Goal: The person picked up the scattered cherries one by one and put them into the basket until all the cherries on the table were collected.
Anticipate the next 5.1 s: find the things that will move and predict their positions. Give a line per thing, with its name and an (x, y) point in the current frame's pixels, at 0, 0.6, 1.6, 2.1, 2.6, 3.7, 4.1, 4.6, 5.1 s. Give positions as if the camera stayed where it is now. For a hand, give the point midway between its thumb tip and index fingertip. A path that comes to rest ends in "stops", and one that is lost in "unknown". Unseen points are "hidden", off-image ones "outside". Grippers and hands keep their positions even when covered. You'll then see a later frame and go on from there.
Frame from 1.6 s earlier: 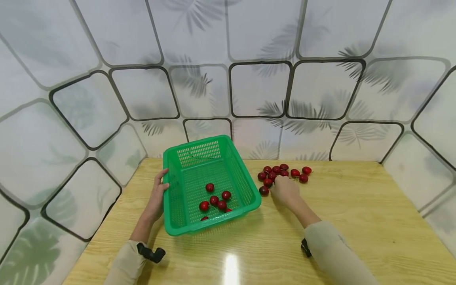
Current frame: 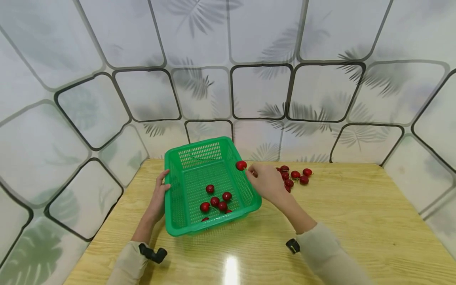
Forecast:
bright red cherry: (241, 165) (215, 187) (219, 194) stops
right hand: (247, 175) (223, 191) (228, 196) (227, 198) (222, 186) (279, 179) (281, 185) (274, 196) (273, 197)

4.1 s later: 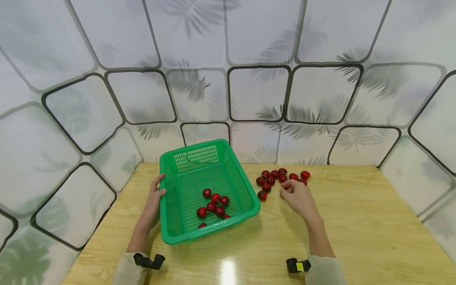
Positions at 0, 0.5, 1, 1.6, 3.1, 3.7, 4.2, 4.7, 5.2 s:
red cherry: (262, 196) (262, 196) (262, 196) (262, 196) (266, 198) (267, 190) (268, 183) (255, 176) (214, 194)
right hand: (280, 189) (273, 200) (271, 200) (261, 201) (263, 199) (268, 195) (270, 182) (255, 181) (213, 198)

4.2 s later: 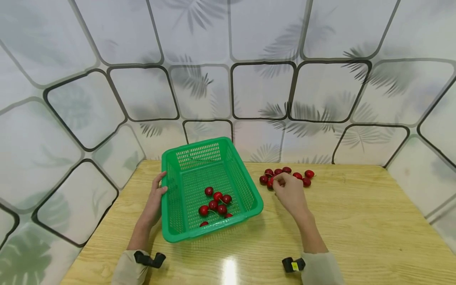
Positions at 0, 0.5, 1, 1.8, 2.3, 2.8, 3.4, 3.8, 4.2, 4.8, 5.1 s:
red cherry: (271, 182) (258, 175) (216, 192) (209, 214) stops
right hand: (273, 181) (258, 180) (215, 197) (213, 211) (215, 208) (215, 201) (238, 173) (287, 172) (301, 182) stops

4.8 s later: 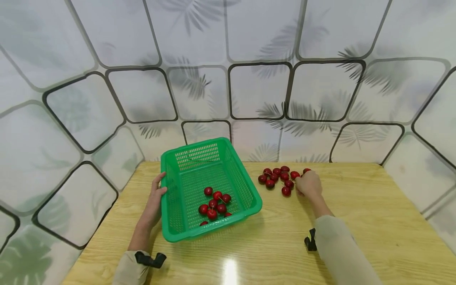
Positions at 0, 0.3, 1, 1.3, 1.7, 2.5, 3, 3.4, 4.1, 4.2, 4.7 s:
bright red cherry: (294, 175) (293, 177) (291, 168) (284, 163) (269, 155) (211, 182) (204, 196) (205, 199) stops
right hand: (299, 184) (300, 182) (294, 170) (287, 165) (271, 162) (219, 189) (213, 198) (212, 203) (207, 202) stops

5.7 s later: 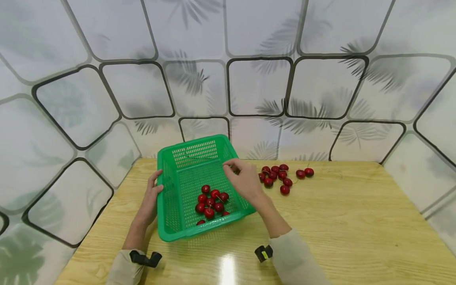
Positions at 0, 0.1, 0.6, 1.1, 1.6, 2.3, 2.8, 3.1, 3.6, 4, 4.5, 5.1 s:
dark red cherry: (285, 190) (285, 190) (285, 190) (285, 190) (285, 190) (284, 191) (287, 192) (284, 184) (280, 176) (251, 167) (212, 194) (202, 213)
right hand: (223, 167) (232, 164) (275, 169) (291, 179) (282, 182) (282, 184) (285, 182) (288, 178) (277, 164) (253, 162) (213, 187) (200, 208)

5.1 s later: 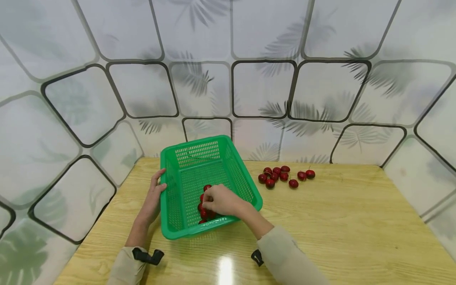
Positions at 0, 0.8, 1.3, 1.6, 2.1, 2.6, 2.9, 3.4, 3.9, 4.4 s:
right hand: (203, 207) (209, 215) (210, 215) (207, 211) (207, 187) (268, 168) (299, 170) (306, 176) (302, 181) (302, 182)

